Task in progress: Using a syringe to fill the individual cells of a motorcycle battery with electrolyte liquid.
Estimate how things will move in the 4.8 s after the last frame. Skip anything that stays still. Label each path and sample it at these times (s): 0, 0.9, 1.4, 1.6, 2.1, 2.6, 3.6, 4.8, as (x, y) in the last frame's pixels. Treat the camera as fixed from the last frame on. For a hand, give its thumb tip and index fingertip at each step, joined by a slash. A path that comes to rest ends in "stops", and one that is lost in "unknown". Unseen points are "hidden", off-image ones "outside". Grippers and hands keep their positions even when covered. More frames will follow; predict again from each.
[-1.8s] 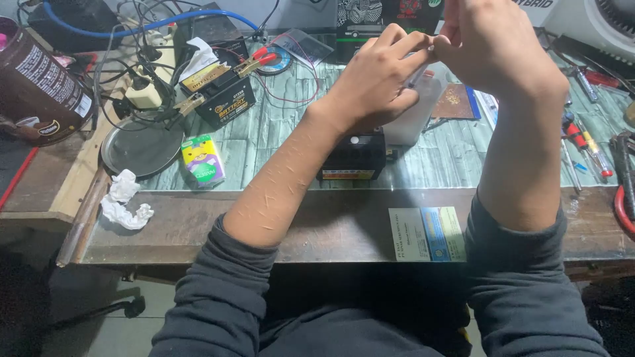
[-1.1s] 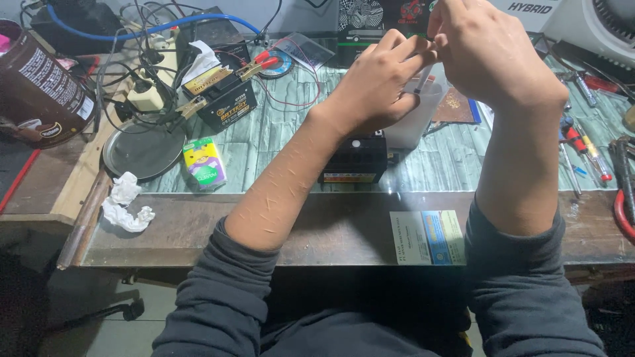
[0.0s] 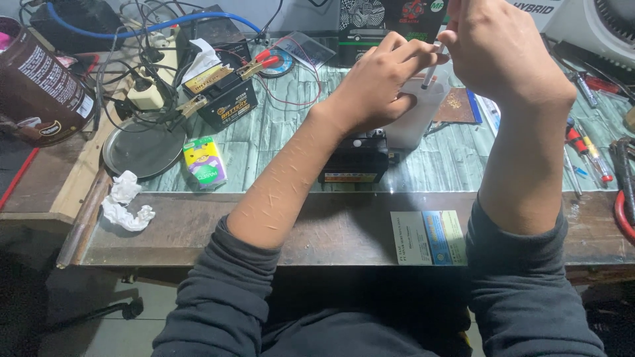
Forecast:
clear plastic syringe with blue tip: (437, 54) (439, 49) (437, 52) (437, 51) (438, 48) (443, 43) (439, 66) (436, 62)
left hand: (411, 93)/(431, 66) (410, 96)/(438, 68) (413, 100)/(444, 73) (412, 103)/(421, 81) (413, 103)/(441, 70) (435, 66)/(439, 5) (443, 78)/(440, 76) (434, 112)/(423, 80)
right hand: (445, 36)/(457, 23) (453, 39)/(457, 19) (457, 39)/(460, 18) (453, 39)/(459, 14) (451, 31)/(461, 18) (467, 2)/(486, 23) (447, 23)/(473, 33) (419, 68)/(438, 53)

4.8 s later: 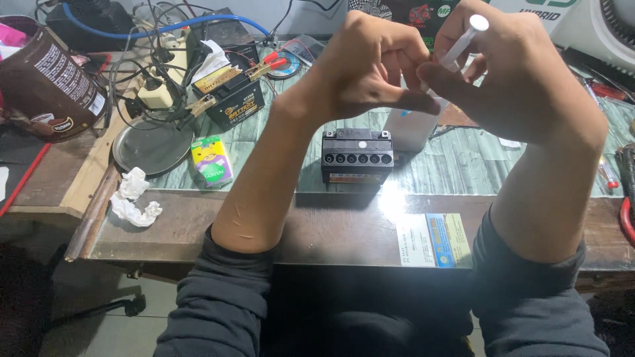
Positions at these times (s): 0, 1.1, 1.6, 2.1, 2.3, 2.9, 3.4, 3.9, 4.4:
clear plastic syringe with blue tip: (443, 65) (352, 111) (351, 107) (347, 114) (347, 130) (345, 138) stops
left hand: (441, 114)/(430, 83) (381, 41)/(370, 44) (388, 48)/(371, 46) (396, 40)/(367, 50) (393, 45)/(359, 54) (396, 93)/(358, 110) (397, 98)/(371, 104) (395, 94)/(375, 102) (392, 99)/(373, 103)
right hand: (426, 71)/(445, 56) (344, 125)/(353, 114) (343, 122)/(351, 111) (341, 128)/(355, 117) (345, 146)/(356, 128) (410, 133)/(413, 94) (453, 98)/(457, 68) (447, 100)/(451, 71) (438, 104)/(444, 71)

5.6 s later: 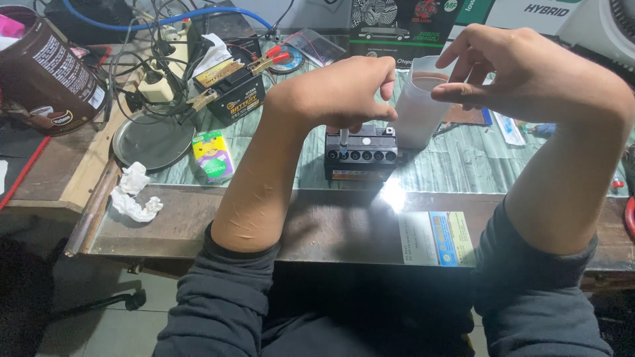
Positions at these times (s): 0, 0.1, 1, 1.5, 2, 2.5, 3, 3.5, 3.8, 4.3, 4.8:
clear plastic syringe with blue tip: (344, 135) (345, 135) (346, 134) (346, 133) (353, 120) (389, 38) (429, 43) (432, 61) (436, 66) (432, 82) (434, 64)
left hand: (392, 117)/(380, 100) (393, 118)/(380, 100) (379, 123)/(382, 94) (390, 122)/(381, 90) (416, 93)/(384, 74) (396, 26)/(401, 19) (427, 41)/(441, 31) (430, 68)/(444, 50) (438, 76)/(447, 45) (441, 74)/(435, 31) (448, 79)/(431, 75)
right hand: (438, 101)/(445, 68) (437, 101)/(446, 69) (434, 103)/(442, 71) (430, 89)/(455, 74) (448, 73)/(461, 70) (465, 62)/(487, 63) (473, 48)/(487, 44) (475, 49)/(492, 51) (481, 31)/(496, 42) (450, 65)/(449, 75) (423, 67)/(454, 78)

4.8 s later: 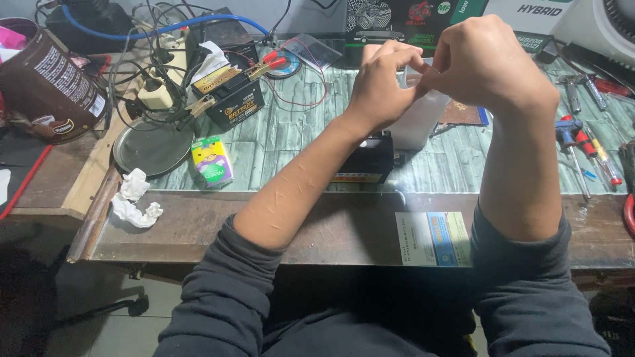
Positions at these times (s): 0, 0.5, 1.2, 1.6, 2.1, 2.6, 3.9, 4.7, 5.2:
clear plastic syringe with blue tip: (428, 65) (421, 64) (421, 65) (423, 64) (436, 57) (443, 51) (423, 26) (410, 105) (411, 135)
left hand: (441, 80)/(425, 76) (431, 82)/(425, 76) (429, 82)/(420, 78) (431, 81)/(424, 77) (437, 82)/(428, 63) (443, 83)/(432, 78) (424, 23)/(426, 12) (318, 99)/(318, 110) (305, 117)/(303, 118)
right hand: (417, 68)/(448, 78) (411, 73)/(437, 74) (422, 75)/(433, 74) (419, 66)/(438, 72) (417, 67)/(443, 47) (424, 68)/(460, 30) (419, 24)/(420, 12) (465, 93)/(424, 115) (465, 124)/(415, 156)

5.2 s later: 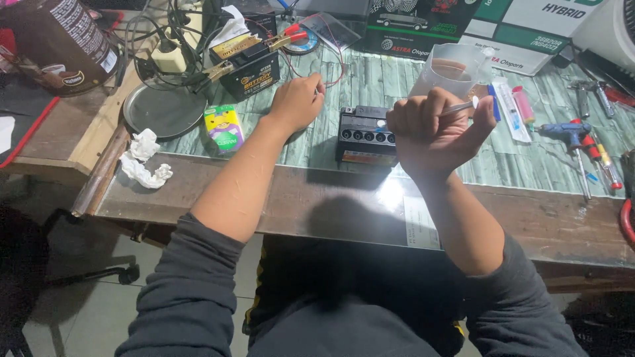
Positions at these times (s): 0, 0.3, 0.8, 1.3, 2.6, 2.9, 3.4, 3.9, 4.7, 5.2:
clear plastic syringe with blue tip: (437, 112) (437, 114) (418, 114) (380, 109) (376, 110) (376, 110) (378, 108) (376, 110) stops
right hand: (494, 103)/(438, 134) (487, 105)/(433, 135) (458, 99)/(413, 130) (378, 105)/(357, 108) (376, 110)/(390, 74) (374, 110)/(389, 74) (379, 107)/(392, 72) (378, 108)/(391, 75) (377, 107)/(388, 79) (376, 108)/(384, 80)

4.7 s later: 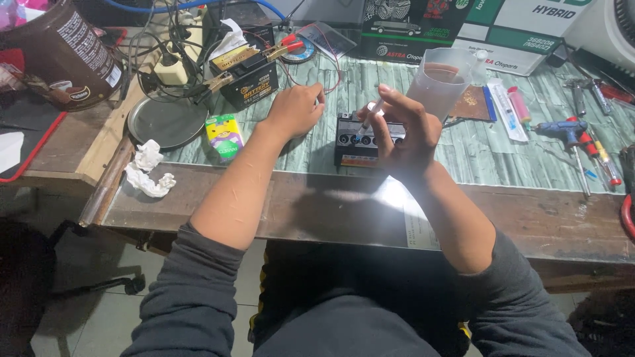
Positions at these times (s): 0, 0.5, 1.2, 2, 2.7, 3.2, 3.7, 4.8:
right hand: (373, 112)/(381, 84) (372, 112)/(378, 85) (370, 113)/(374, 91) (369, 114)/(372, 95) (366, 113)/(368, 98) (365, 114)/(366, 98) (364, 114)/(364, 99) (362, 114)/(361, 102)

